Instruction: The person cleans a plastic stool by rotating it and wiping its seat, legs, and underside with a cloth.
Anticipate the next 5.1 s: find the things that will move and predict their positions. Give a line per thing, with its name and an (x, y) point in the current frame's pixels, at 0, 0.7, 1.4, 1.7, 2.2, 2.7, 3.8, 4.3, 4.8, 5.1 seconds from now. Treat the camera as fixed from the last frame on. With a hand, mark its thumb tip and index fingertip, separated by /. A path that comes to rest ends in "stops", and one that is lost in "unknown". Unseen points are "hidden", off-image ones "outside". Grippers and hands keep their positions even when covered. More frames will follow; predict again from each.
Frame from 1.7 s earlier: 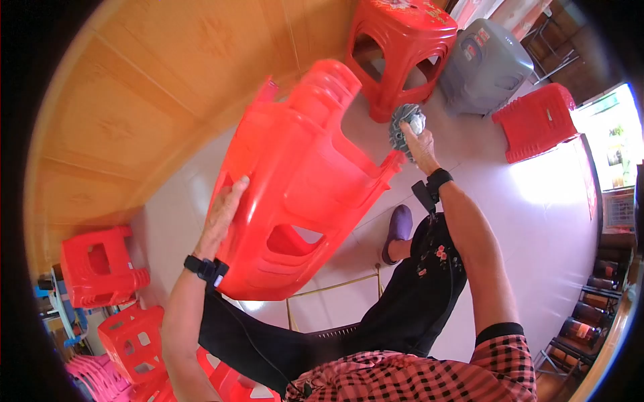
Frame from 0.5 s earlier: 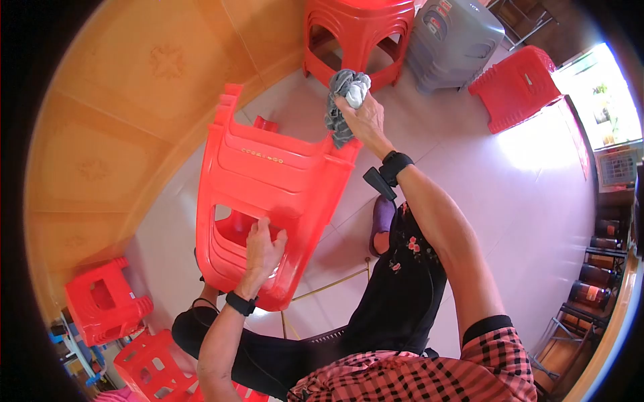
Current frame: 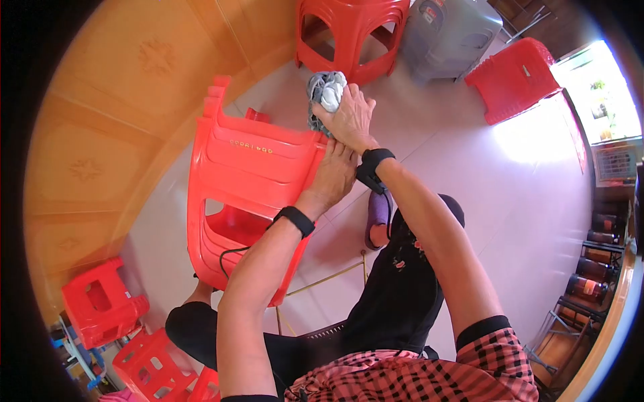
gray and white striped cloth: (325, 95) (325, 96) (323, 100) (324, 101) (320, 102) (339, 126) (336, 151) (335, 149) (335, 128) (338, 128)
stack of red plastic stools: (254, 186) (252, 188) (245, 195) (238, 194) (251, 204) (240, 207) (246, 208) (247, 207) (245, 203) (250, 193)
red plastic stool: (248, 203) (246, 204) (238, 213) (233, 213) (244, 221) (237, 226) (239, 226) (244, 224) (240, 220) (247, 211)
left hand: (351, 167)/(357, 145) (353, 178)/(354, 160) (275, 184)/(271, 172) (273, 186)/(267, 185) (251, 226)/(242, 208) (273, 285)/(260, 273) (233, 224)/(241, 225) (201, 288)/(210, 283) (203, 277)/(215, 261) (212, 269)/(221, 261)
right hand: (316, 106)/(338, 88) (313, 103)/(334, 91) (312, 106)/(335, 95) (310, 108)/(331, 97) (310, 111)/(332, 97) (336, 121)/(340, 120) (323, 152)/(326, 148) (322, 146)/(325, 143) (325, 125)/(323, 127) (329, 126)/(329, 127)

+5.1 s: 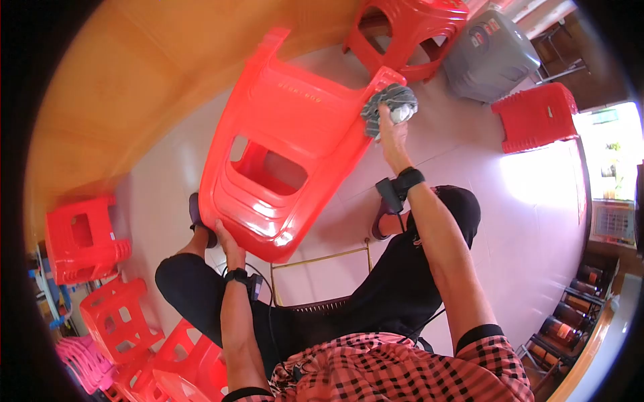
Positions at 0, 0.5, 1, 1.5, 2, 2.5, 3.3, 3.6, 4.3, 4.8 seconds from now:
gray and white striped cloth: (388, 107) (406, 119) (381, 70) (384, 72) (381, 81) (382, 82) (272, 143) (269, 149) (315, 129) (286, 261)
stack of red plastic stools: (284, 146) (294, 145) (298, 132) (286, 139) (273, 138) (270, 144) (269, 153) (263, 155) (265, 157) (280, 152)
red plastic stool: (276, 163) (279, 160) (284, 147) (274, 155) (261, 155) (255, 161) (252, 169) (248, 171) (250, 174) (264, 167)
left hand: (216, 218)/(225, 213) (345, 147)/(336, 127) (389, 146)/(391, 133) (391, 152)/(385, 149) (369, 153)/(372, 145) (312, 137)/(302, 137) (182, 226)/(193, 223) (205, 219)/(209, 219) (214, 219)/(205, 220) (213, 219)/(205, 222)
right hand: (382, 102)/(380, 104) (410, 107)/(406, 108) (374, 80)/(393, 72) (371, 78)/(394, 77) (366, 88)/(390, 86) (366, 87)/(390, 86) (270, 160)/(284, 131) (272, 167)/(281, 136) (314, 119)/(308, 123) (294, 269)/(292, 251)

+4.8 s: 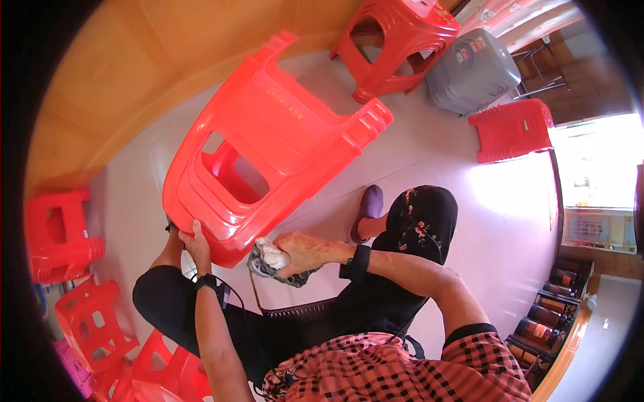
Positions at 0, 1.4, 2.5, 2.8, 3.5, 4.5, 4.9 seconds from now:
gray and white striped cloth: (272, 261) (343, 143) (230, 206) (239, 197) (248, 178) (292, 119) (328, 131)
stack of red plastic stools: (267, 151) (266, 150) (264, 147) (266, 147) (290, 147) (236, 152) (237, 152)
red plastic stool: (250, 166) (243, 166) (239, 167) (242, 165) (257, 162) (218, 128) (229, 125)
left hand: (194, 217)/(184, 220) (172, 232)/(191, 222) (176, 222)/(189, 208) (177, 226)/(192, 209) (187, 227)/(205, 218) (90, 151)/(107, 147) (136, 112)/(139, 114)
right hand: (281, 270)/(278, 252) (334, 152)/(351, 131) (227, 214)/(235, 199) (236, 201)/(246, 198) (243, 187)/(257, 170) (295, 108)/(284, 108) (334, 119)/(311, 118)

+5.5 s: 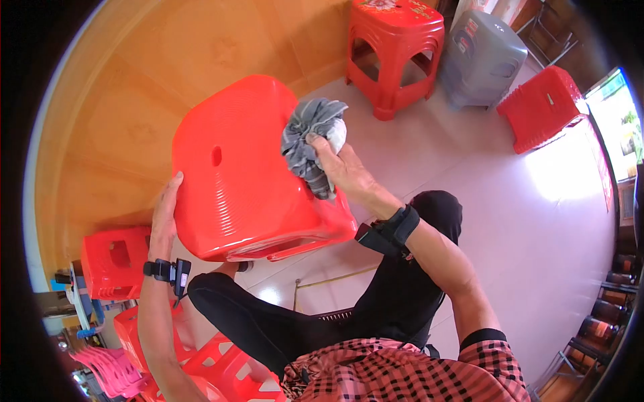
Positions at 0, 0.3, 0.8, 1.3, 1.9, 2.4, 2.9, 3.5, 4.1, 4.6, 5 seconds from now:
gray and white striped cloth: (312, 139) (306, 132) (313, 88) hidden hidden (142, 211) (151, 203) (324, 110) (328, 135) (322, 120) (331, 126)
stack of red plastic stools: (267, 186) (262, 187) (273, 178) (273, 178) (273, 178) (273, 178) (273, 178) (273, 178) (268, 176) (263, 172) (269, 172)
red plastic stool: (252, 169) (248, 168) (217, 159) (83, 286) (68, 321) (142, 247) (159, 241) (182, 244) (174, 244) stops
left hand: (179, 171)/(188, 170) (163, 165)/(175, 160) (126, 150)/(142, 145) unknown
right hand: (312, 134)/(302, 144) (301, 113)/(288, 127) (313, 69)/(294, 81) unknown

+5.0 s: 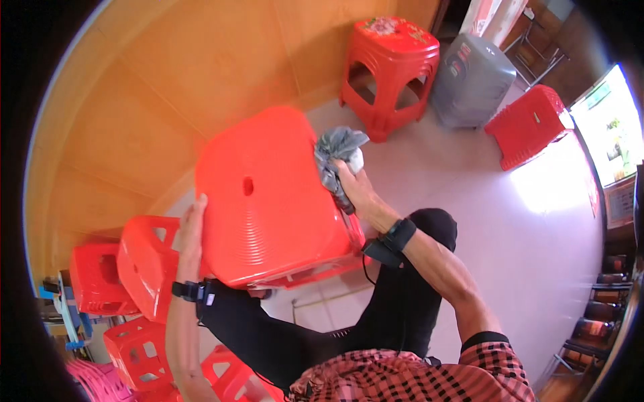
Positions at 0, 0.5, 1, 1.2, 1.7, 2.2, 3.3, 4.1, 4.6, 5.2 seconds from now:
gray and white striped cloth: (338, 157) (334, 152) (325, 143) (318, 142) (412, 154) (393, 156) (418, 143) (416, 157) stops
stack of red plastic stools: (274, 199) (276, 195) (321, 178) (323, 176) (320, 180) (319, 189) (328, 192) (316, 193) (317, 196) (323, 190)
left hand: (200, 176)/(201, 179) (203, 197)/(213, 197) (241, 193)/(248, 190) (236, 188)/(246, 187) (228, 198)/(239, 196) (233, 201)/(251, 196) (296, 216)/(287, 201) (413, 215)/(415, 207) (413, 214)/(414, 209) (316, 117)/(303, 109)
right hand: (338, 147)/(334, 143) (326, 159)/(324, 158) (318, 153)/(326, 142) (313, 151)/(316, 150) (408, 149)/(409, 152) (386, 162)/(395, 162) (414, 138)/(417, 144) (409, 156)/(422, 158) (407, 158)/(418, 161) (407, 159)/(419, 165)

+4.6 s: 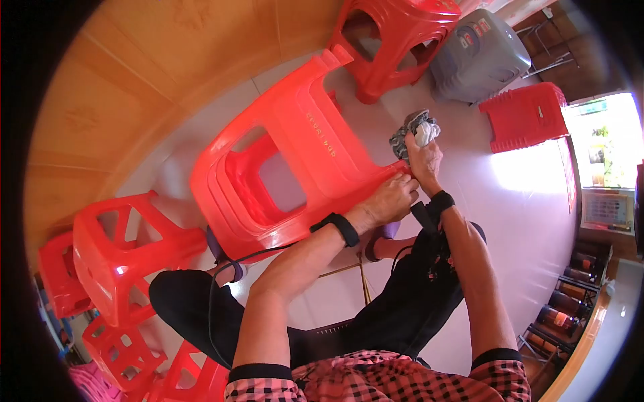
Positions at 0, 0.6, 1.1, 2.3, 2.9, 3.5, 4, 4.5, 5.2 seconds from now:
gray and white striped cloth: (415, 132) (412, 135) (410, 136) (446, 100) (434, 113) (436, 113) (429, 111) (421, 108) (418, 109)
stack of red plastic stools: (290, 166) (300, 158) (301, 159) (317, 158) (322, 175) (322, 168) (304, 166) (295, 175) (313, 179)
left hand: (408, 201)/(410, 195) (297, 69)/(280, 59) (265, 84)/(259, 102) (287, 146)/(267, 152) (321, 189)/(300, 185) (421, 173)/(425, 165) (422, 171)/(418, 167) (414, 169)/(410, 165) (361, 160)/(359, 156)
right hand: (408, 132)/(418, 136) (408, 133)/(418, 141) (407, 135)/(414, 141) (455, 99)/(439, 97) (435, 110)/(433, 117) (433, 113)/(436, 119) (426, 110)/(430, 114) (417, 106)/(420, 115) (419, 108)/(417, 118)

